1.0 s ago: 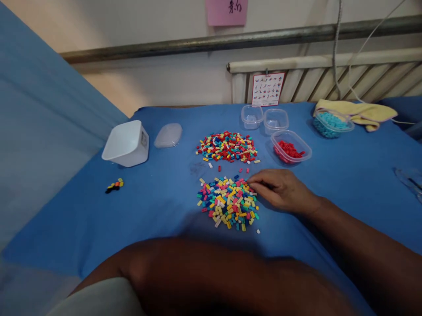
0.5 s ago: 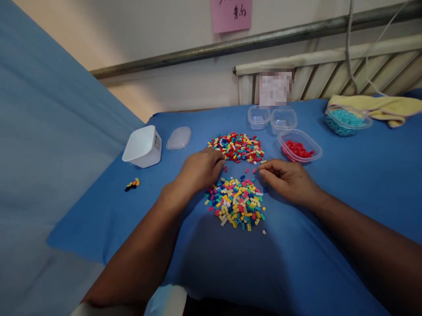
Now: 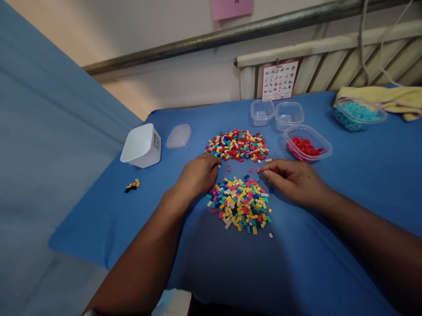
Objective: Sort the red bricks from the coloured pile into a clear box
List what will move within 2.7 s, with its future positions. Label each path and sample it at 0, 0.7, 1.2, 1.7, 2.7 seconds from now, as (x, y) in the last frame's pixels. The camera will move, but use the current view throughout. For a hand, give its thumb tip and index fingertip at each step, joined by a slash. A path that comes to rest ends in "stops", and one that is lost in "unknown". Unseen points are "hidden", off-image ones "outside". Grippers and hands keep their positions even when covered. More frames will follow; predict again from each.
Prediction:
small red brick: (229, 169) (230, 168) (241, 159) hidden hidden
left hand: (217, 167)/(221, 167) (229, 169)/(230, 169) (238, 161)/(239, 161) (238, 162)/(241, 164) (232, 168)/(234, 169)

